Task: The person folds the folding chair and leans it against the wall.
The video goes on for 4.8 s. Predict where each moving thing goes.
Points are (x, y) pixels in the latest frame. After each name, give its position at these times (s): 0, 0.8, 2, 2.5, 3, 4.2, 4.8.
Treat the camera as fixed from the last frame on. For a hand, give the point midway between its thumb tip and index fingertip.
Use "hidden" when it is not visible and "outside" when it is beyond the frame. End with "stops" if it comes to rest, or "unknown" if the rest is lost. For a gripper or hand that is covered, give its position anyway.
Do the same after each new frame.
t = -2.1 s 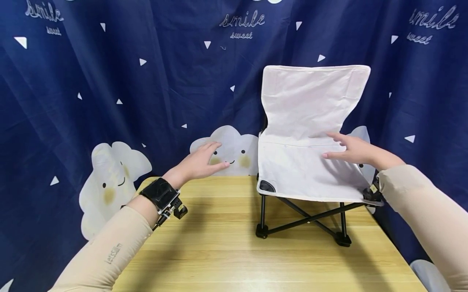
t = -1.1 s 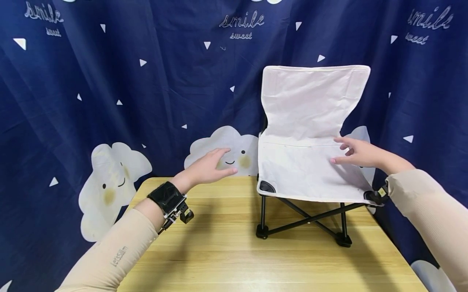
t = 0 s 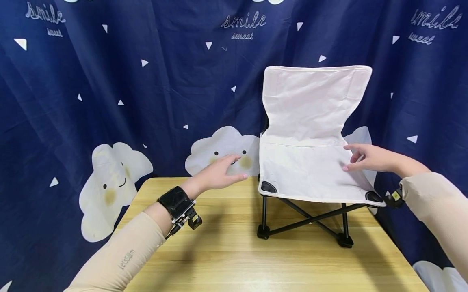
left hand: (243, 166) (249, 171) (262, 179) (264, 182) (265, 185) (265, 192) (265, 192)
right hand: (346, 159) (355, 171) (371, 185) (373, 190) (373, 193) (375, 202) (374, 202)

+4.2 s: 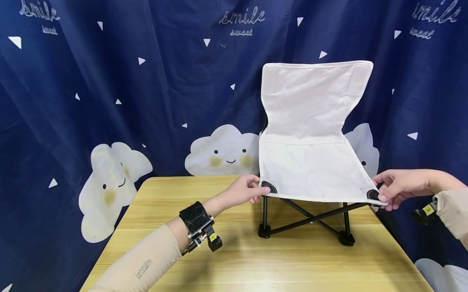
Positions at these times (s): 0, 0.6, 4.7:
left hand: (266, 190) (266, 190) (271, 175)
right hand: (376, 198) (375, 197) (366, 176)

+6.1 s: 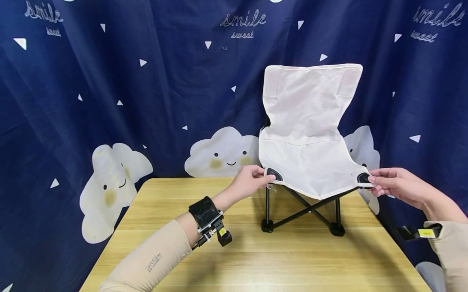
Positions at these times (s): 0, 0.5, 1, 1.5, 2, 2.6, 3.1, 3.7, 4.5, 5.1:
left hand: (272, 179) (271, 178) (272, 176) (271, 173) (272, 172) (272, 170) (272, 169) (272, 167) (272, 165) (273, 163)
right hand: (370, 181) (370, 180) (367, 178) (361, 173) (359, 171) (355, 169) (352, 168) (350, 166) (345, 163) (341, 159)

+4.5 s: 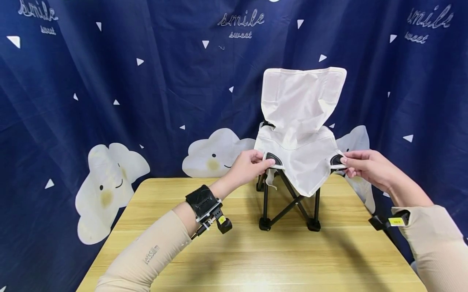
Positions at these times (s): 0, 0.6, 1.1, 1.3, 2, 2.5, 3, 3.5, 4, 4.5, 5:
right hand: (342, 161) (338, 157) (335, 156) (334, 157) (331, 157) (329, 156) (333, 150) (335, 162) (335, 166) (334, 166) (329, 162)

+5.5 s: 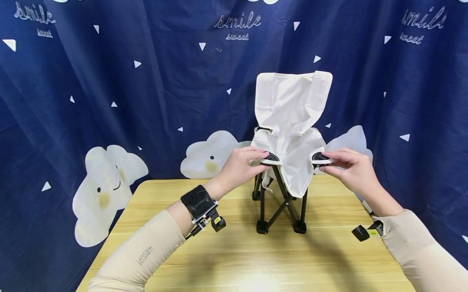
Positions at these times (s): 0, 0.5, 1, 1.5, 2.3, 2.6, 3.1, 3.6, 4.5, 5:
right hand: (323, 163) (320, 162) (317, 160) (311, 159) (303, 157) (301, 157) stops

